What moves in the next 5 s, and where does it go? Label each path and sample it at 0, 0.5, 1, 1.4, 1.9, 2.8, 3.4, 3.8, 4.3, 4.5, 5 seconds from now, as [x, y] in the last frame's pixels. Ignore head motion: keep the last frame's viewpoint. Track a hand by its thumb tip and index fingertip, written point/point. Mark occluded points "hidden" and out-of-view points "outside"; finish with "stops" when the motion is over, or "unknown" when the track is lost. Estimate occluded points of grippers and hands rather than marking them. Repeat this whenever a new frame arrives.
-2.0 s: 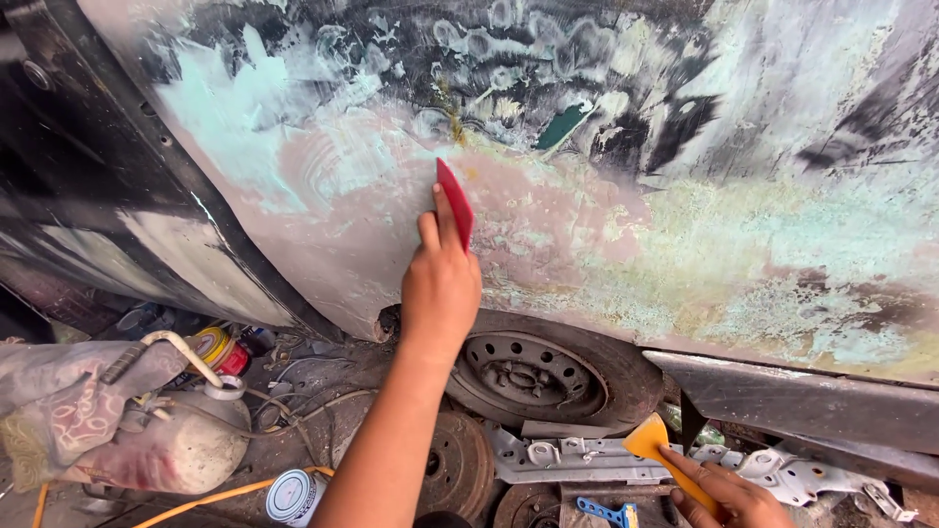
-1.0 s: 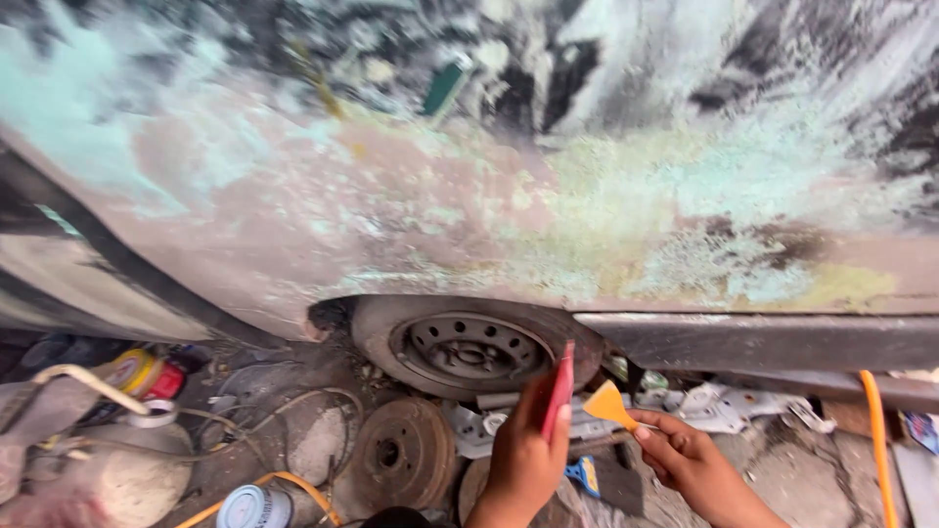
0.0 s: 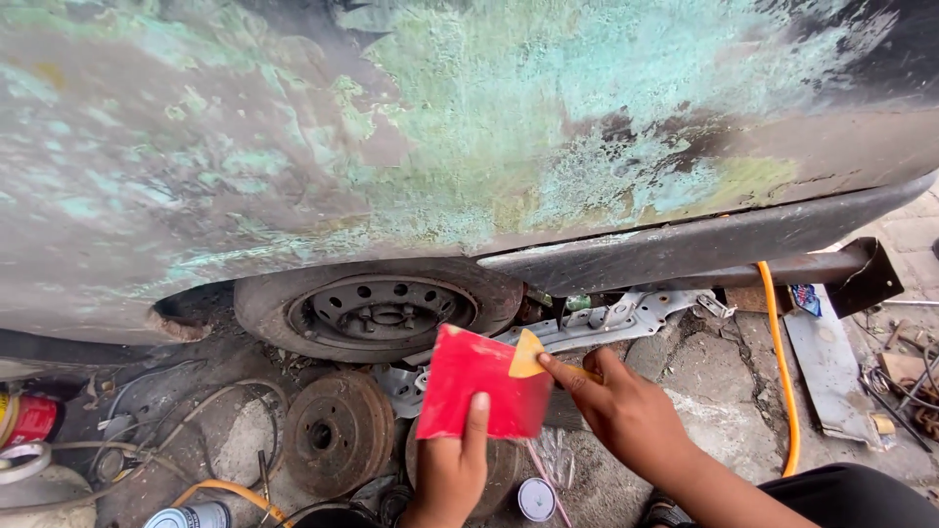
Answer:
red rectangular putty spreader: [486, 387] [519, 413] [491, 395] [504, 416] [494, 394] [445, 354] [388, 337] [357, 338] [401, 347] [427, 352] [522, 388]
small yellow plastic scraper: [536, 359] [562, 364] [530, 377] [539, 375] [529, 373] [369, 169] [472, 236] [321, 256] [529, 302] [543, 359] [561, 370]
left hand: [485, 406]/[486, 394] [523, 439]/[518, 386] [489, 407]/[487, 408] [495, 428]/[506, 385] [491, 404]/[491, 424] [427, 360]/[430, 347] [369, 355]/[381, 339] [333, 350]/[349, 330] [388, 360]/[393, 337] [420, 368]/[422, 343] [515, 410]/[528, 355]
right hand: [578, 391]/[548, 355] [588, 380]/[558, 361] [570, 405]/[543, 371] [563, 388]/[541, 377] [568, 404]/[541, 370] [426, 234]/[379, 178] [506, 300]/[472, 242] [399, 288]/[319, 261] [557, 350]/[542, 303] [572, 382]/[574, 392] [592, 380]/[562, 372]

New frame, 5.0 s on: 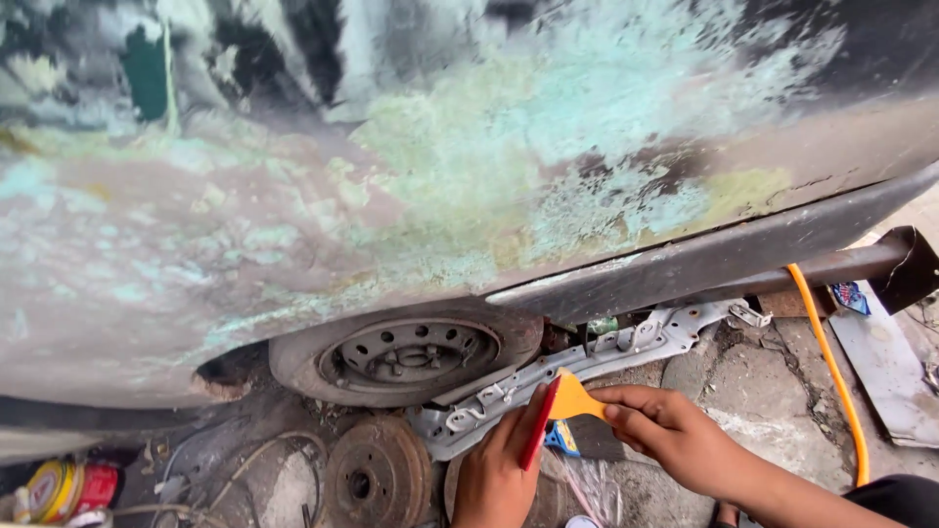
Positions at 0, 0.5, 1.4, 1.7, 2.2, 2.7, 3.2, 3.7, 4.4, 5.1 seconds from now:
red rectangular putty spreader: [540, 421] [539, 424] [463, 390] [440, 395] [412, 393] [439, 420] [526, 433] [528, 430] [467, 442] [516, 423]
small yellow plastic scraper: [578, 400] [560, 399] [308, 269] [377, 204] [413, 220] [572, 367] [560, 396] [593, 369] [565, 392] [559, 384]
left hand: [536, 445]/[543, 388] [533, 436]/[529, 421] [463, 404]/[460, 386] [440, 408]/[445, 404] [414, 410]/[428, 418] [430, 443]/[418, 410] [522, 447]/[501, 417] [534, 448]/[529, 456] [474, 468]/[455, 449] [518, 438]/[509, 454]
right hand: [609, 408]/[580, 402] [602, 429]/[566, 393] [369, 302]/[314, 262] [457, 234]/[380, 205] [506, 250]/[417, 223] [591, 385]/[588, 401] [579, 403]/[577, 423] [622, 399]/[598, 367] [586, 405]/[565, 398] [586, 416]/[559, 382]

